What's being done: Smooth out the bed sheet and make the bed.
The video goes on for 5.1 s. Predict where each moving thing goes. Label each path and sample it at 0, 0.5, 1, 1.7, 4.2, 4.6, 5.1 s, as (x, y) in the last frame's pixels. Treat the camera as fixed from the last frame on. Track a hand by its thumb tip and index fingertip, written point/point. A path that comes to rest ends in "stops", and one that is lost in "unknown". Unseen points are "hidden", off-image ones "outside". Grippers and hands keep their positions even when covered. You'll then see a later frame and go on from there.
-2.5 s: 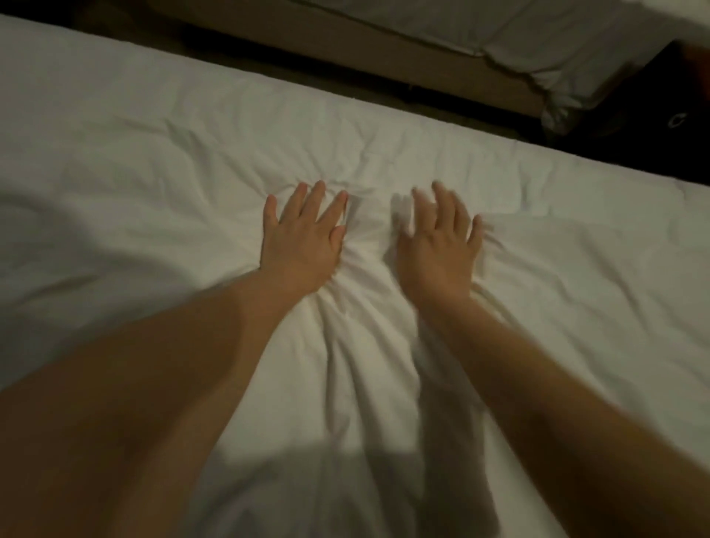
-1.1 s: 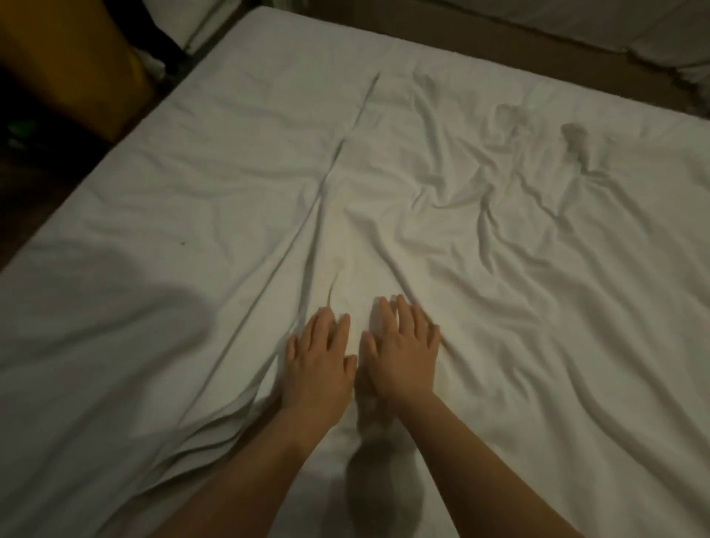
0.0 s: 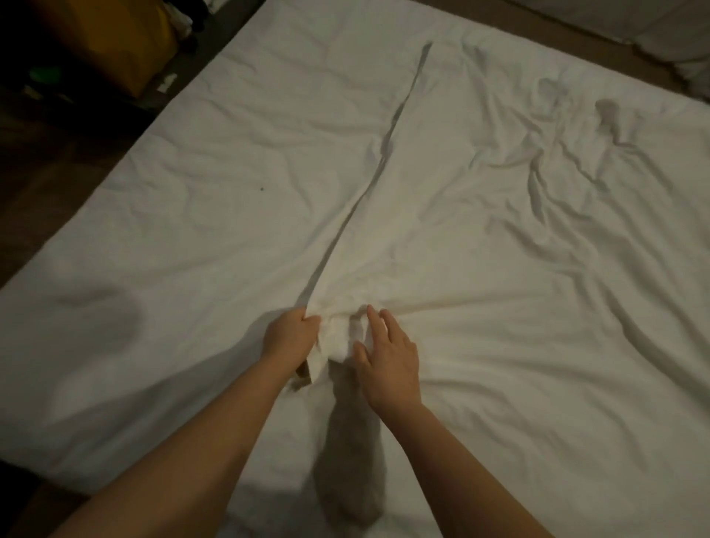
white folded bed sheet: (521, 288) (526, 322) (541, 399) (479, 446) (621, 470) (588, 463) (558, 460)
left hand: (315, 315)/(312, 312) (316, 347)/(310, 337) (291, 424)/(266, 381) (255, 491)/(270, 463) outside outside outside/(298, 537)
right hand: (356, 337)/(369, 302) (348, 399)/(368, 357) outside/(373, 483) outside outside outside outside

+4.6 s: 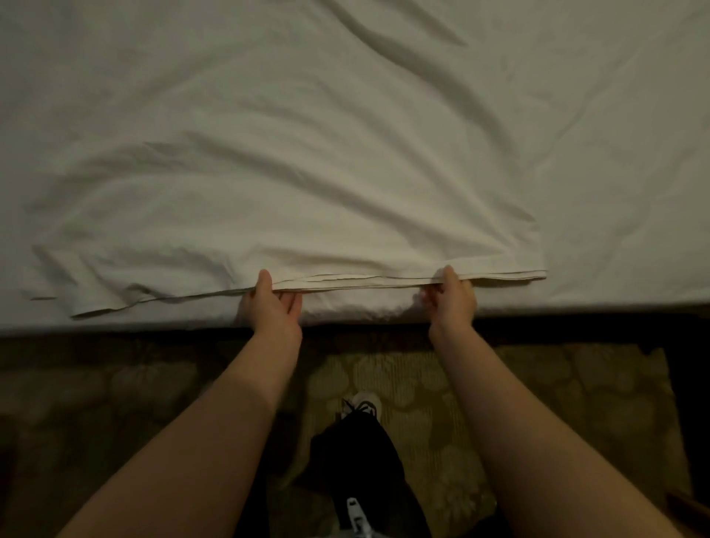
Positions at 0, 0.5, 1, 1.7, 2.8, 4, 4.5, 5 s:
white folded bed sheet: (300, 122) (251, 116) (146, 122) (84, 110) (207, 113) (262, 119) (265, 106) (150, 241)
left hand: (270, 270)/(270, 276) (115, 292)/(128, 295) (51, 280)/(51, 291) outside/(13, 229) (43, 268)/(64, 270) (153, 271)/(160, 277) (152, 280)/(140, 287) outside
right hand: (443, 272)/(438, 279) (210, 276)/(208, 283) (97, 279)/(84, 290) (57, 267)/(32, 274) (222, 266)/(230, 273) (408, 259)/(409, 263) (428, 265)/(443, 270) (482, 451)/(536, 411)

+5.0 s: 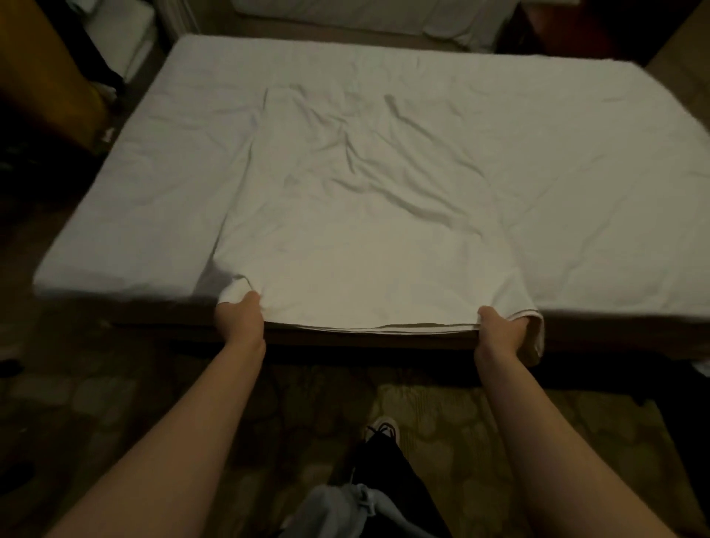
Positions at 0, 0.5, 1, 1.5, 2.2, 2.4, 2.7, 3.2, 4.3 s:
white folded bed sheet: (366, 205) (364, 282) (359, 219) (381, 181) (366, 195) (366, 191) (372, 185) (382, 189) (392, 178)
left hand: (254, 293)/(242, 281) (174, 351)/(167, 331) (197, 235)/(187, 239) (287, 131)/(281, 125) (312, 147)/(308, 148) (319, 147)/(320, 145) (358, 155)/(350, 139) (392, 159)/(389, 151) (401, 141)/(393, 144)
right hand: (481, 309)/(506, 304) (564, 386)/(578, 384) (535, 259)/(547, 267) (464, 147)/(472, 157) (433, 159)/(449, 165) (425, 157)/(444, 155) (419, 172)/(426, 156) (457, 175)/(456, 171) (481, 152)/(480, 155)

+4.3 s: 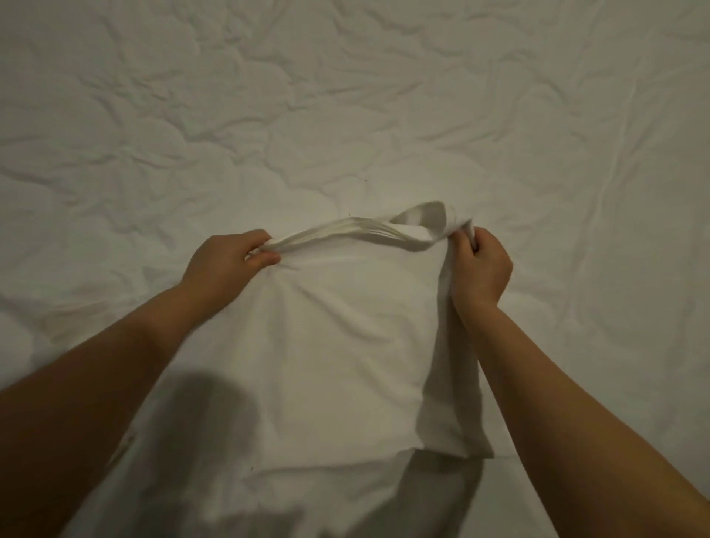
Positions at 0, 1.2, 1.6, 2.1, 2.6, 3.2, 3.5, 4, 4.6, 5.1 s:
white folded bed sheet: (288, 377) (252, 446) (204, 468) (87, 497) (121, 461) (170, 476) (165, 489) (188, 525) (266, 486) (275, 486)
left hand: (280, 251)/(265, 257) (113, 475)/(68, 428) outside/(30, 450) outside outside outside outside outside (458, 452)/(426, 410) (501, 449)/(456, 407)
right hand: (460, 230)/(464, 255) (98, 419)/(122, 389) (31, 393)/(132, 369) outside outside (14, 425)/(49, 371) (3, 482)/(26, 423) outside/(72, 495) (499, 412)/(509, 363) (500, 413)/(493, 398)

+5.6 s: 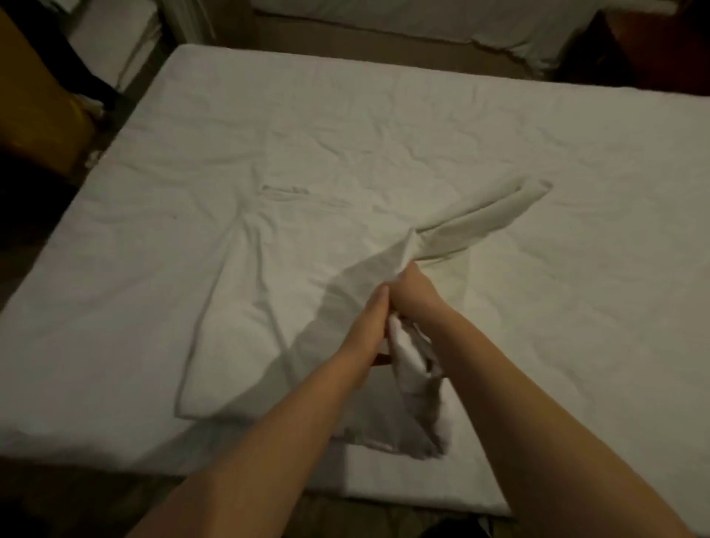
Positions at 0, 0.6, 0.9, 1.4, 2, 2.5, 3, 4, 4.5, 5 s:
white folded bed sheet: (344, 311) (301, 303) (318, 302) (312, 304) (305, 304) (311, 262) (307, 340) (318, 297) (315, 297) (315, 287)
left hand: (386, 286)/(401, 296) (234, 357)/(233, 364) (263, 338)/(253, 332) (217, 359)/(205, 357) (226, 360)/(223, 352) (200, 291)/(190, 280) (208, 372)/(208, 340) (283, 252)/(279, 239) (287, 241)/(269, 248) (309, 275)/(310, 262)
right hand: (375, 272)/(386, 257) (293, 350)/(297, 346) (333, 355)/(335, 345) (342, 364)/(359, 343) (357, 388)/(377, 384) (407, 319)/(423, 315) (415, 380)/(438, 366) (371, 248)/(385, 243) (388, 246)/(396, 252) (321, 270)/(326, 256)

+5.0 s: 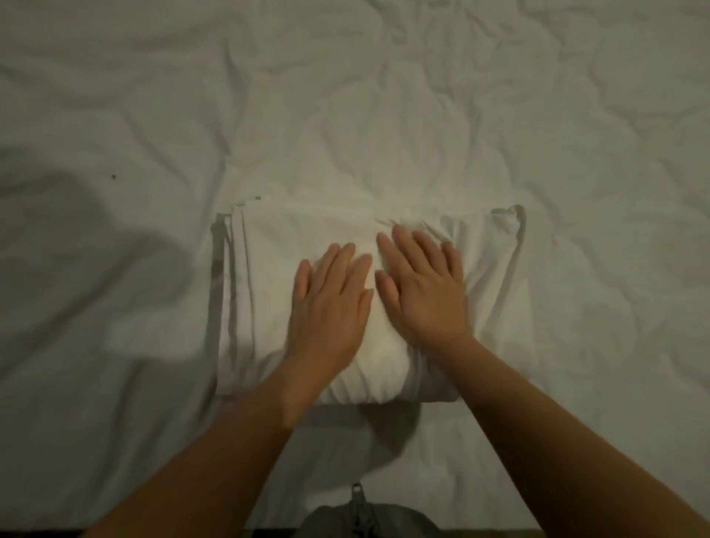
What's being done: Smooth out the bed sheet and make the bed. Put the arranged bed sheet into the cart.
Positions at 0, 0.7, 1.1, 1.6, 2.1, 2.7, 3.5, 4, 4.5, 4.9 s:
white folded bed sheet: (372, 300) (379, 311) (405, 413) hidden hidden hidden hidden hidden hidden hidden
left hand: (362, 286)/(357, 253) (289, 292)/(219, 265) (296, 386)/(205, 330) unknown
right hand: (380, 272)/(382, 239) (471, 287)/(521, 243) (520, 391)/(570, 319) unknown

